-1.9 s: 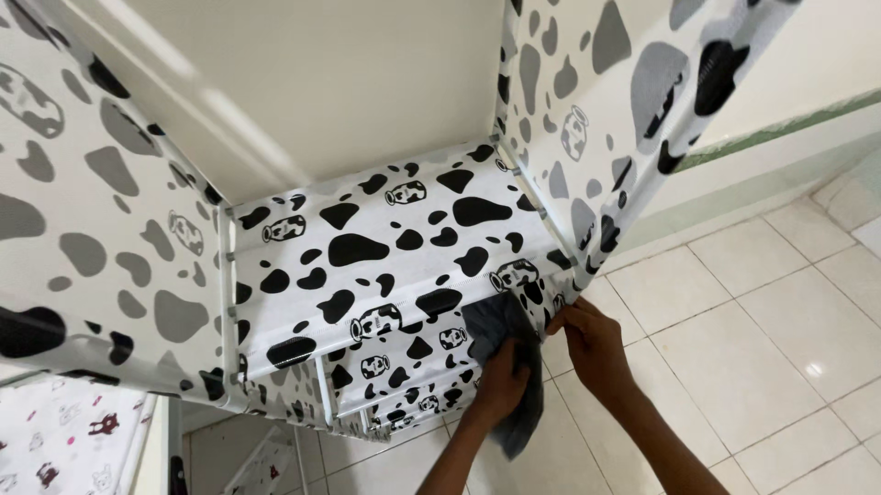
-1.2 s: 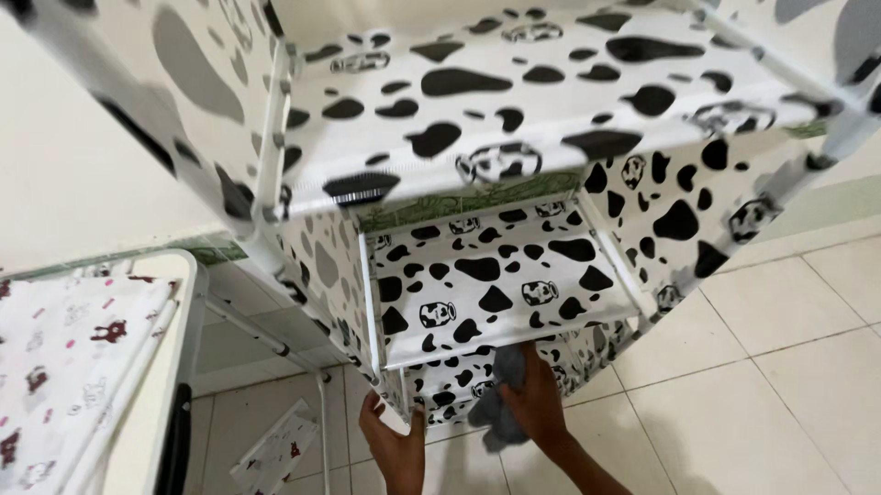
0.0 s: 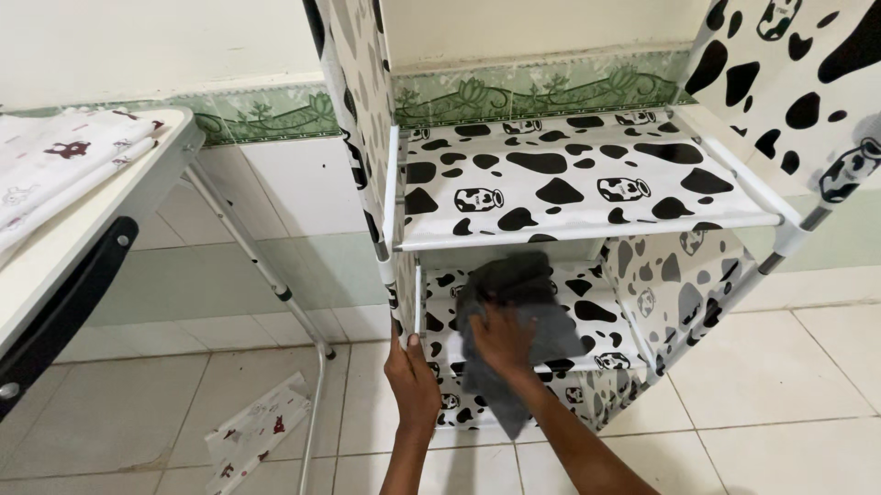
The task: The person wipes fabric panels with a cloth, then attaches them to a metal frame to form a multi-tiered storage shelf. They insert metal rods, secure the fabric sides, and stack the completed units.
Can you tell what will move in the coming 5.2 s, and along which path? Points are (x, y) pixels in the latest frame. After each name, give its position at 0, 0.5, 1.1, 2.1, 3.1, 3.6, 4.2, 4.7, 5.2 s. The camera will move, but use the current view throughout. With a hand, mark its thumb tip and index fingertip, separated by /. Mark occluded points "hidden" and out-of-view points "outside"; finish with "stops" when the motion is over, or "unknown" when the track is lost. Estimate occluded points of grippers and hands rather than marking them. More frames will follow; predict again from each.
dark gray cleaning cloth: (516, 327) (424, 326) (529, 357) (699, 308) (752, 233) outside outside (815, 64) (694, 275)
left hand: (414, 337)/(409, 318) (408, 335)/(399, 313) (434, 346)/(424, 330) (672, 259)/(667, 242) (752, 142)/(727, 119) outside outside outside (856, 120)/(872, 7)
right hand: (467, 318)/(476, 301) (420, 316)/(411, 307) (548, 359)/(552, 345) (786, 279)/(813, 238) (717, 305)/(709, 291) outside outside (795, 90)/(772, 88) (680, 269)/(673, 259)

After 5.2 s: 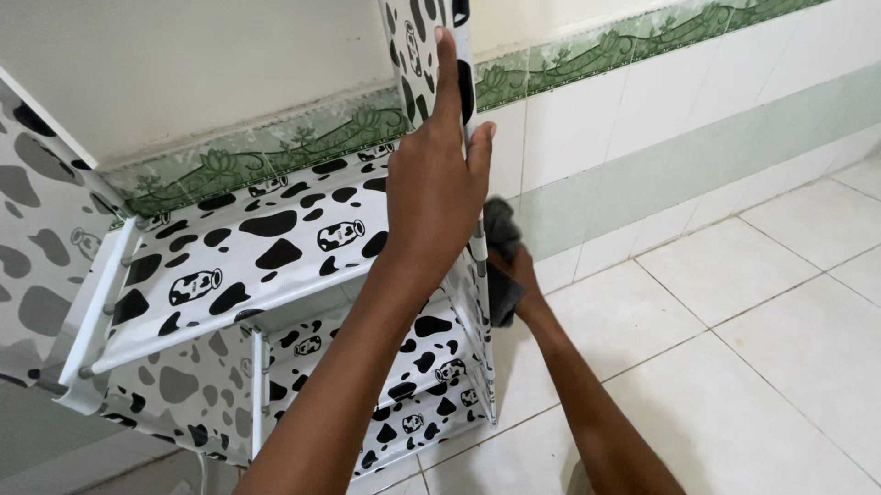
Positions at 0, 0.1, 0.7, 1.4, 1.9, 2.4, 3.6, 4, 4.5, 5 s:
dark gray cleaning cloth: (501, 258) (500, 249) (519, 371) (395, 426) (296, 459) (413, 394) (315, 483) (343, 485) (548, 332) (522, 373)
left hand: (484, 128)/(430, 38) (485, 127)/(429, 39) (488, 160)/(435, 73) (374, 443)/(364, 412) (362, 411)/(350, 418) (414, 396)/(403, 395) (295, 490)/(272, 475) (288, 486)/(257, 464) (440, 370)/(438, 350) (443, 346)/(441, 321)
right hand: (487, 256)/(484, 247) (487, 252)/(478, 234) (506, 374)/(518, 374) (400, 424)/(410, 399) (408, 471)/(396, 422) (416, 415)/(429, 367) (317, 449)/(306, 414) (357, 461)/(332, 455) (577, 326)/(572, 311) (507, 329)/(498, 331)

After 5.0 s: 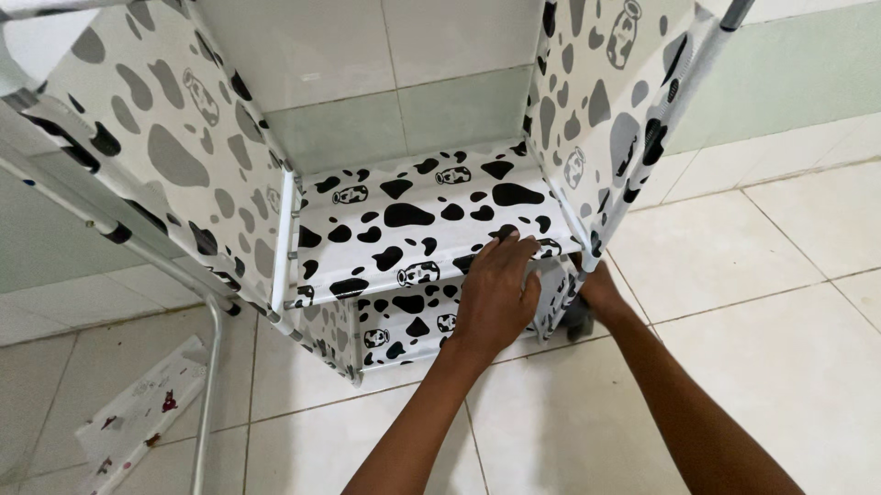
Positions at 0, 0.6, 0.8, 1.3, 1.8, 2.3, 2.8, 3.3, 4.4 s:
dark gray cleaning cloth: (578, 316) (604, 277) (679, 138) hidden hidden hidden hidden hidden hidden
left hand: (532, 271)/(534, 244) (512, 289)/(524, 262) (508, 292)/(518, 272) unknown
right hand: (570, 269)/(559, 270) (608, 180)/(593, 187) (695, 53)/(673, 52) unknown

